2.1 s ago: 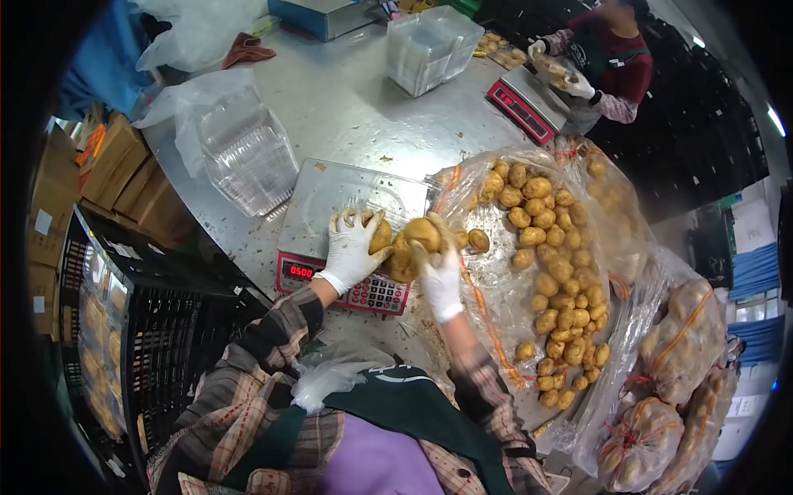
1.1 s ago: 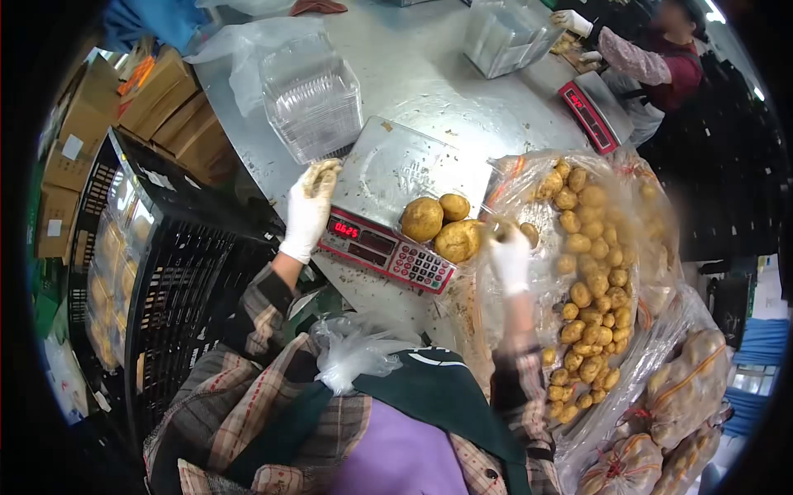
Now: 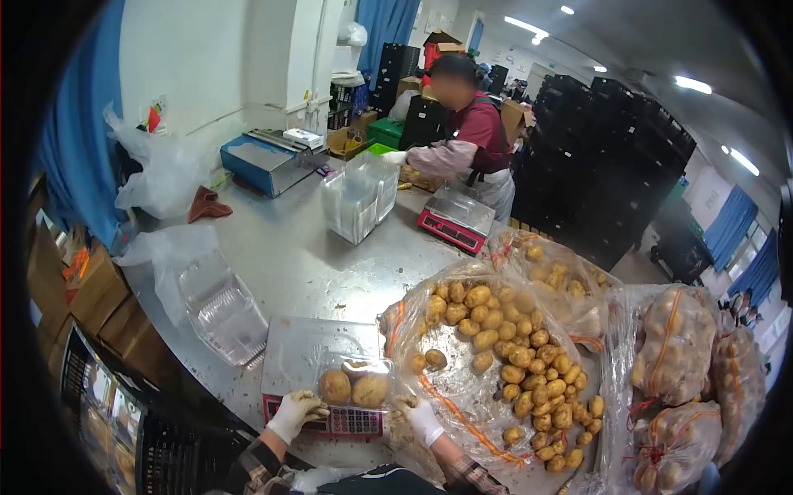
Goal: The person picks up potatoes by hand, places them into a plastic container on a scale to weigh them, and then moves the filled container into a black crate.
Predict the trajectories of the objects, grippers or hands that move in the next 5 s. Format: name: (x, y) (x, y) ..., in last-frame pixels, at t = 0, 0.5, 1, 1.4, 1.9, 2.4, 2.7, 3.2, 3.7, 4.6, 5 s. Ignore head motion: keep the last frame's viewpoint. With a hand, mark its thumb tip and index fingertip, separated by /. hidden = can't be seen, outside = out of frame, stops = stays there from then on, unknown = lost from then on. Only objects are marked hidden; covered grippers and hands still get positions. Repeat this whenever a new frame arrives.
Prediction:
clear plastic clamshell container: (353, 385) (312, 373) hidden hidden hidden hidden hidden hidden hidden hidden hidden
round potato: (335, 386) (298, 370) hidden hidden hidden hidden hidden hidden hidden hidden hidden
large oval potato: (370, 391) (338, 384) hidden hidden hidden hidden hidden hidden hidden hidden hidden
small potato: (356, 369) (325, 347) hidden hidden hidden hidden hidden hidden hidden hidden hidden
clear plastic clamshell container: hidden hidden hidden hidden hidden (223, 302) (256, 314) (330, 358) (322, 359) stops
oval yellow potato: hidden hidden hidden hidden hidden hidden hidden hidden hidden (504, 373) (477, 413)
large brownish potato: hidden hidden hidden hidden hidden hidden hidden hidden (566, 415) (529, 410) (530, 414)
left hand: (315, 399)/(318, 401) (273, 392)/(269, 374) unknown
right hand: (397, 402)/(396, 395) (361, 410)/(365, 400) (267, 443)/(257, 419) (316, 415)/(310, 412) (352, 444)/(347, 435) (455, 465)/(453, 461) (454, 462)/(452, 456) (543, 436)/(545, 432) (562, 413)/(564, 413) (514, 418)/(534, 403) (518, 421)/(530, 402)

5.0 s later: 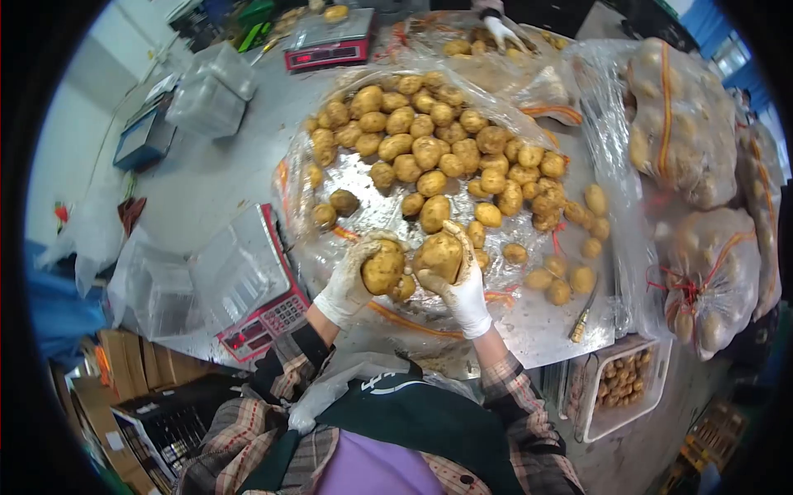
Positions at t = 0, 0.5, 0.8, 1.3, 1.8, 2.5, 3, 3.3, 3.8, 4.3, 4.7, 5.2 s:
oval yellow potato: (383, 266) (333, 303) (253, 314) (214, 297) stops
large brownish potato: (439, 259) (396, 289) (318, 294) (237, 295) (238, 284) stops
small round potato: hidden hidden hidden hidden (435, 185) (277, 287) (248, 321) (233, 309) (233, 309) (233, 309) (235, 307) (318, 276)
left hand: (374, 242)/(392, 240) (330, 318)/(327, 286) (241, 311)/(237, 302) (230, 303)/(216, 283) (172, 326)/(167, 318) (230, 327)/(213, 305) (240, 332)/(218, 313) (198, 328)/(194, 312) (169, 354)/(173, 346) (217, 321)/(204, 307) (235, 309)/(224, 296) (316, 292)/(307, 270)
right hand: (424, 273)/(445, 231) (408, 271)/(372, 272) (293, 301)/(301, 274) (241, 306)/(236, 290) (416, 210)/(410, 196) (252, 297)/(249, 283) (252, 309)/(257, 328) (273, 298)/(276, 309) (255, 232)/(259, 216) (273, 236)/(270, 221) (418, 218)/(419, 204) (475, 211)/(497, 207)

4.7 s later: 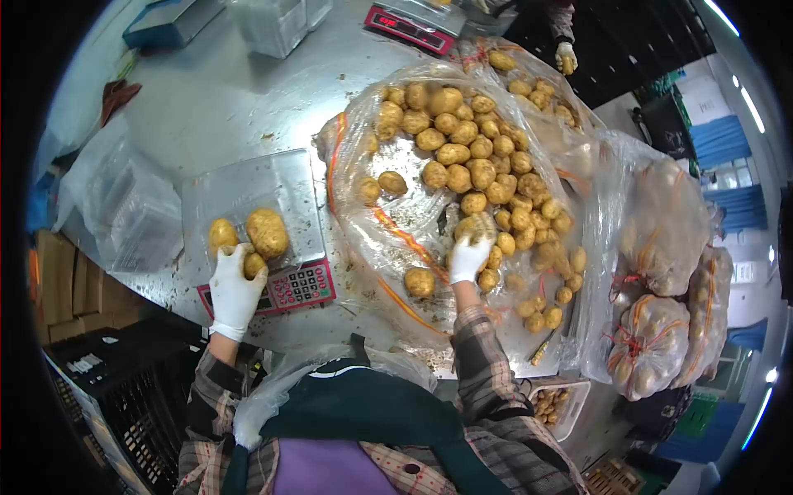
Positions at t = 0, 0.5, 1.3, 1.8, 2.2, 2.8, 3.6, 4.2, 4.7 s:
clear plastic clamshell container: (245, 217) (245, 217) (245, 217) (245, 217) (248, 238) (181, 276) hidden hidden hidden
oval yellow potato: (223, 238) (223, 238) (223, 238) (223, 238) (223, 238) (160, 274) hidden hidden hidden
large brownish potato: (266, 233) (266, 233) (266, 233) (266, 233) (266, 233) (204, 274) hidden hidden hidden
small round potato: (254, 265) (376, 261) (413, 249) stops
small oblong potato: hidden (501, 241) (258, 255) (244, 269) (244, 269) (182, 315) hidden hidden hidden
left hand: (260, 270)/(250, 250) (384, 277)/(384, 252) (271, 272)/(264, 236) (133, 311)/(131, 296) (189, 298)/(212, 286) (154, 340)/(147, 334) unknown
right hand: (470, 232)/(475, 220) (499, 238)/(515, 241) (348, 272)/(332, 275) (292, 174)/(296, 168) (289, 222)/(291, 199) (254, 303)/(257, 292) (242, 329)/(237, 318) (381, 313)/(377, 303) (426, 317)/(421, 309)

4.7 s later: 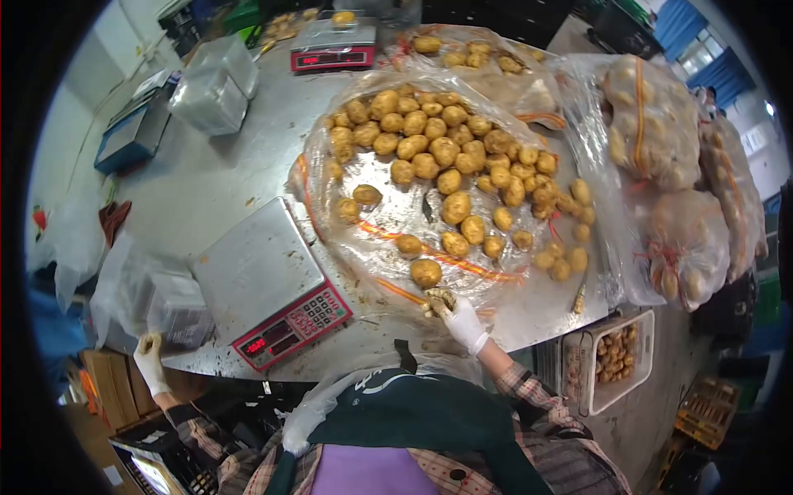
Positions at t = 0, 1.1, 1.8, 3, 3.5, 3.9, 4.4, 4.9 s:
clear plastic clamshell container: (167, 303) (204, 283) (257, 271) stops
long oval potato: (456, 207) (460, 203) (411, 245) (239, 288) (255, 289) stops
oval yellow potato: (455, 245) (455, 245) (431, 241) (278, 263) (283, 277) stops
small brownish potato: hidden hidden hidden hidden hidden (460, 180) (364, 249) (247, 267)
left hand: (156, 335)/(156, 337) (222, 304)/(220, 301) (415, 250)/(413, 234) (246, 278)/(230, 261) (273, 287)/(258, 264) (245, 288)/(234, 277) (219, 329)/(208, 317) (210, 391)/(201, 383)
right hand: (432, 301)/(427, 295) (449, 216)/(475, 200) (423, 240)/(424, 223) (283, 277)/(274, 239) (428, 204)/(434, 195) (460, 185)/(460, 169) (357, 238)/(350, 232) (239, 254)/(236, 252)

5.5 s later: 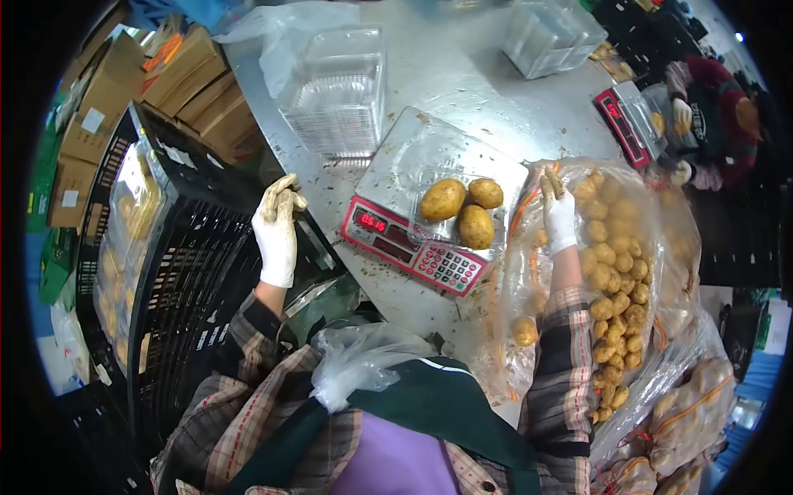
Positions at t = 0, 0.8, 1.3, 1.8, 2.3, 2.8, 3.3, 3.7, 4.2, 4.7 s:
clear plastic clamshell container: (456, 188) (456, 188) (456, 188) (456, 188) (456, 188) (455, 199) (454, 207) (455, 200) (177, 180) (125, 261)
long oval potato: (442, 200) (442, 200) (442, 200) (442, 200) (442, 200) (442, 200) (442, 200) (354, 198) (128, 213) (106, 259)
oval yellow potato: (476, 226) (476, 226) (476, 226) (476, 226) (476, 226) (476, 226) (476, 226) (404, 234) (156, 265) (111, 301)
small brownish potato: (486, 193) (486, 193) (486, 193) (486, 193) (486, 193) (486, 193) (486, 193) (479, 198) (190, 166) (133, 269)
left hand: (291, 191)/(297, 179) (386, 214)/(389, 208) (297, 201)/(308, 199) (335, 193)/(346, 193) (398, 218)/(403, 221) (414, 225)/(411, 227) (405, 219)/(405, 223) (409, 225)/(408, 218) (93, 263)/(90, 213) (95, 263)/(86, 259)
right hand: (542, 178)/(543, 169) (536, 193)/(537, 181) (514, 141)/(515, 140) (520, 135)/(526, 134) (534, 146)/(533, 136) (515, 218)/(516, 202) (502, 237)/(508, 226) (494, 250)/(500, 248) (235, 335)/(225, 292) (337, 268)/(327, 248)

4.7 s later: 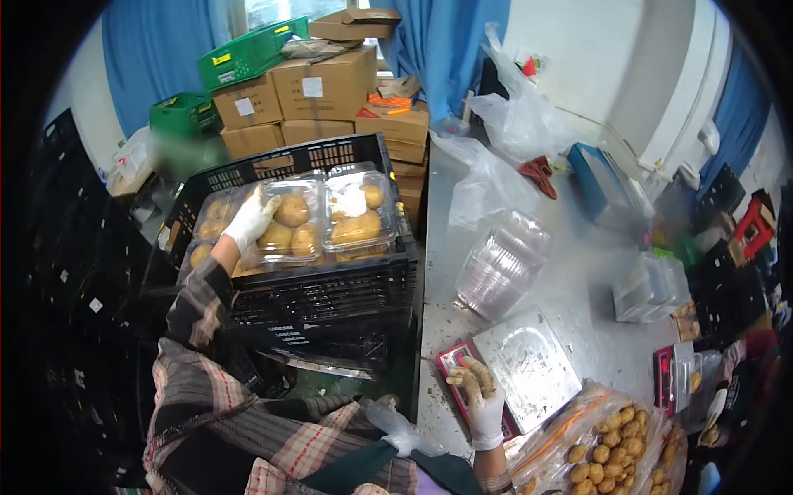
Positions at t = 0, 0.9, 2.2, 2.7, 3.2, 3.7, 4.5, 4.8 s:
clear plastic clamshell container: hidden (495, 270) (528, 364) stops
large brownish potato: hidden hidden outside outside (545, 473) (535, 402) (519, 458) (537, 453)
large yellow potato: hidden hidden outside outside outside (540, 437) (503, 490) (491, 483)
left hand: (279, 199)/(270, 184) (482, 244)/(484, 242) outside outside (559, 455)/(553, 474) (543, 401)/(544, 392) (524, 461)/(529, 444) (541, 456)/(549, 439)
right hand: (468, 374)/(466, 360) outside outside outside outside/(548, 489) (543, 423)/(547, 423) (509, 479)/(518, 474) (507, 475)/(509, 469)

